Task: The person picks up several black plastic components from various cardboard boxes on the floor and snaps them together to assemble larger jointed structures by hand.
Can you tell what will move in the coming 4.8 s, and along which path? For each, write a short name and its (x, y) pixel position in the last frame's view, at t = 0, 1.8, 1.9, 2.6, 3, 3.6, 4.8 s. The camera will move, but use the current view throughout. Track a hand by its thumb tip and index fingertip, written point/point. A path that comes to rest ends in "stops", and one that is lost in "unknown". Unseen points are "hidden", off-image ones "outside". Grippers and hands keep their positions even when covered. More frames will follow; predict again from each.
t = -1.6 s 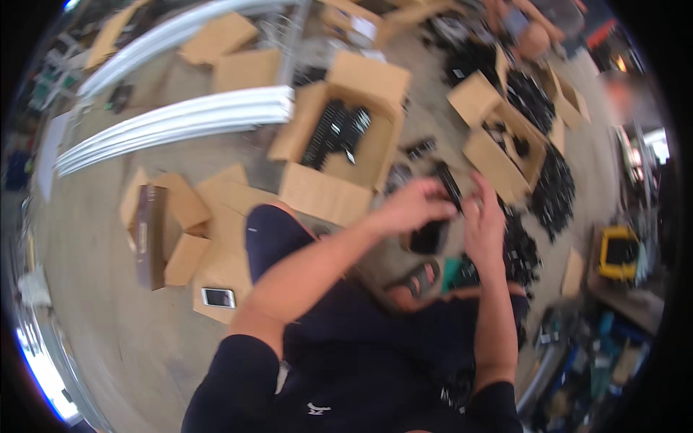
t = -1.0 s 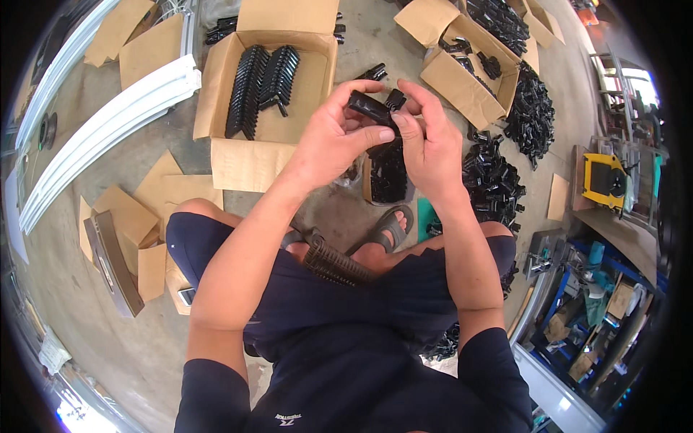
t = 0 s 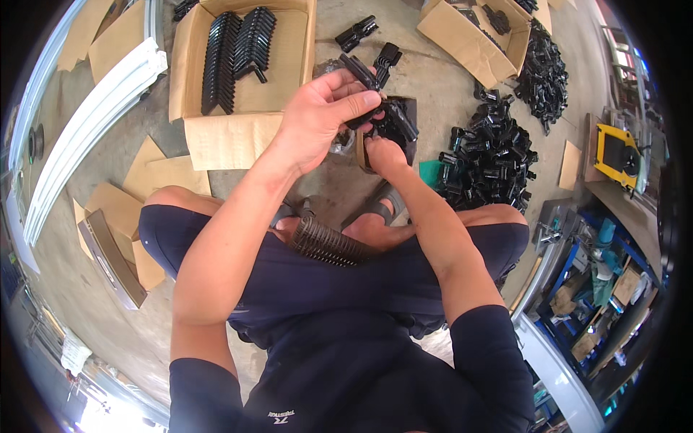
black jointed connector assembly: (377, 100) (351, 95) (355, 95) (377, 105) (387, 132) (391, 273) (380, 124)
black connector half shell: hidden (396, 66) (395, 72) (395, 124) hidden hidden hidden
left hand: (372, 95)/(378, 79) (341, 76)/(362, 81) (343, 78)/(363, 82) (368, 105)/(376, 86) (378, 131)/(391, 111) (369, 283)/(418, 258) (387, 126)/(392, 112)
right hand: (368, 149)/(371, 144) (416, 69)/(397, 60) (415, 76)/(394, 64) (386, 135)/(398, 97) (412, 131)/(421, 92) (443, 296)/(397, 245) (398, 104)/(392, 93)

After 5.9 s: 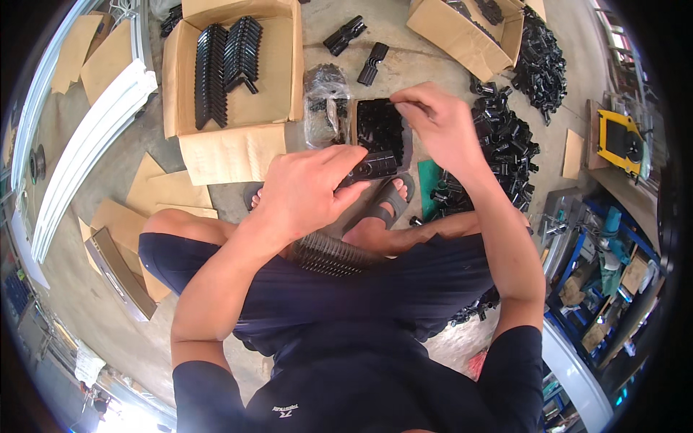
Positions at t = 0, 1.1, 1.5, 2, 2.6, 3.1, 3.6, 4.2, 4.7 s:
black jointed connector assembly: (368, 168) (360, 165) (365, 159) (362, 150) (367, 147) (369, 145) (371, 154) stops
left hand: (360, 185)/(362, 154) (348, 178)/(358, 148) (364, 177)/(363, 139) (367, 166)/(362, 137) (364, 160)/(365, 132) (361, 154)/(360, 126) (356, 171)/(361, 134) (359, 179)/(365, 138) (364, 176)/(366, 137)
right hand: (406, 109)/(398, 97) (375, 187)/(367, 163) (385, 175)/(378, 132) (381, 155)/(377, 122) (386, 149)/(380, 127) (383, 147)/(377, 131) (391, 169)/(390, 131) (389, 171)/(391, 132) (387, 161)/(388, 131)

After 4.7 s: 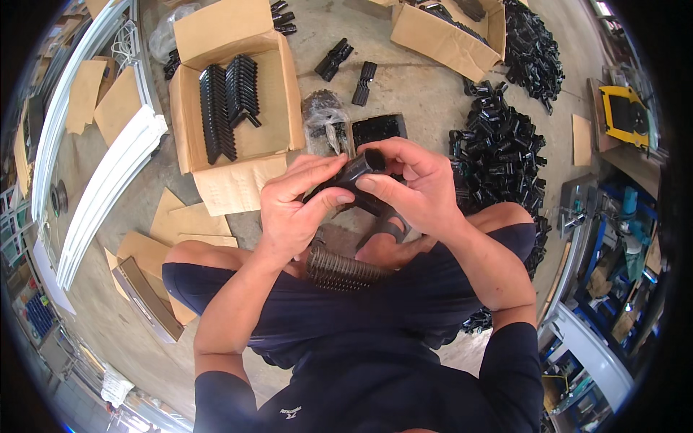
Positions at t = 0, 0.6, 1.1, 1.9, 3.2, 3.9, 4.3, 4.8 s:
black jointed connector assembly: (355, 176) (282, 139) (256, 135) (318, 147) (329, 141) (332, 147) stops
left hand: (348, 197)/(343, 162) (263, 127)/(271, 111) (234, 126)/(243, 113) (309, 140)/(310, 127) (324, 137)/(317, 119) (327, 142)/(318, 122) stops
right hand: (364, 181)/(363, 153) (328, 100)/(330, 106) (332, 164)/(335, 161) (342, 126)/(339, 119) (343, 135)/(342, 133) (349, 144)/(348, 141) stops

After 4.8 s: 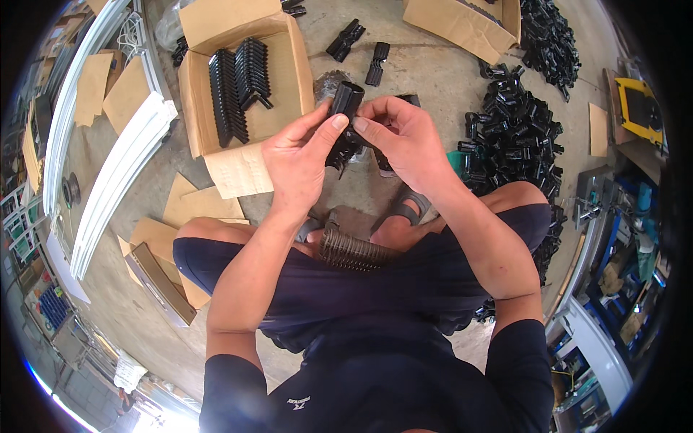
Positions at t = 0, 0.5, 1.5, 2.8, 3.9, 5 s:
black jointed connector assembly: (344, 128) (345, 127) (343, 125) (348, 112) (357, 130) (298, 117)
left hand: (341, 121)/(331, 102) (340, 120)/(331, 100) (339, 120)/(331, 101) (345, 139)/(340, 100) (358, 152)/(356, 130) (288, 103)/(303, 90)
right hand: (359, 122)/(359, 122) (359, 120)/(358, 120) (360, 123)/(362, 121) (372, 102)/(356, 100) (360, 136)/(358, 109) (347, 146)/(350, 144)

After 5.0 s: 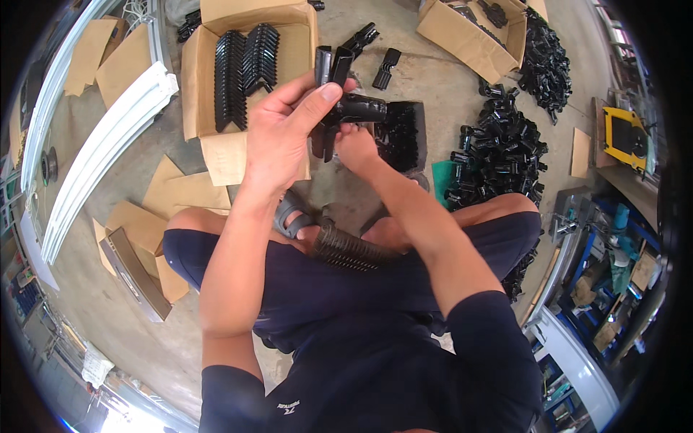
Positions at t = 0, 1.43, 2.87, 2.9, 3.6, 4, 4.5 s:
black jointed connector assembly: (337, 104) (349, 85) (370, 112) stops
left hand: (332, 88)/(343, 79) (354, 98)/(347, 83) (366, 130)/(361, 104) (366, 131)/(362, 105) (367, 133)/(364, 106) (365, 133)/(362, 105) (368, 130)/(356, 101)
right hand: (345, 146)/(348, 144) (381, 130)/(380, 126) (393, 117)/(387, 106) (392, 117)/(387, 106) (387, 133)/(372, 116) (383, 137)/(372, 117) (398, 105)/(403, 83)

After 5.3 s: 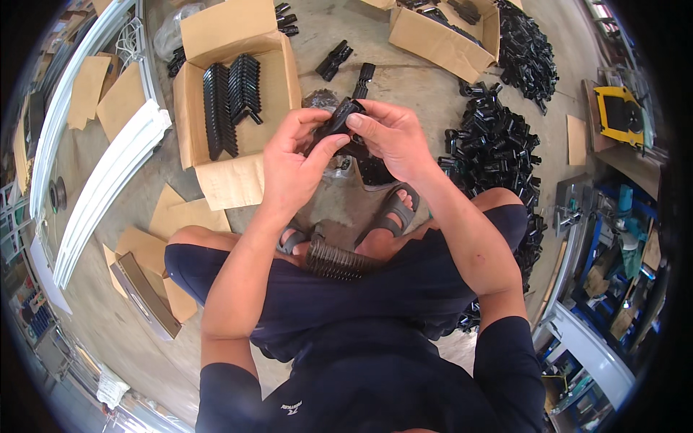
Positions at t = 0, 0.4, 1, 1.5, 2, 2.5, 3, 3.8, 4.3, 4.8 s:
black jointed connector assembly: (340, 127) (338, 126) (342, 129) (339, 130) (311, 130) (315, 127) (318, 128) (322, 124) (327, 127) (328, 126)
small metal nut: hidden hidden hidden hidden (354, 107) (347, 107) (342, 117) hidden hidden hidden
left hand: (345, 141)/(326, 112) (340, 138)/(319, 115) (335, 135)/(329, 123) (332, 132)/(324, 124) (298, 115)/(299, 116) (299, 119)/(300, 112) (310, 122)/(304, 114) (314, 127)/(306, 118) (321, 127)/(311, 118) (321, 127)/(312, 119)
right hand: (353, 120)/(342, 110) (356, 117)/(344, 109) (349, 122)/(342, 118) (347, 117)/(344, 121) (361, 111)/(353, 112) (359, 111)/(350, 103) (351, 118)/(344, 108) (336, 123)/(334, 121) (340, 128)/(337, 129) (345, 127)/(345, 130)

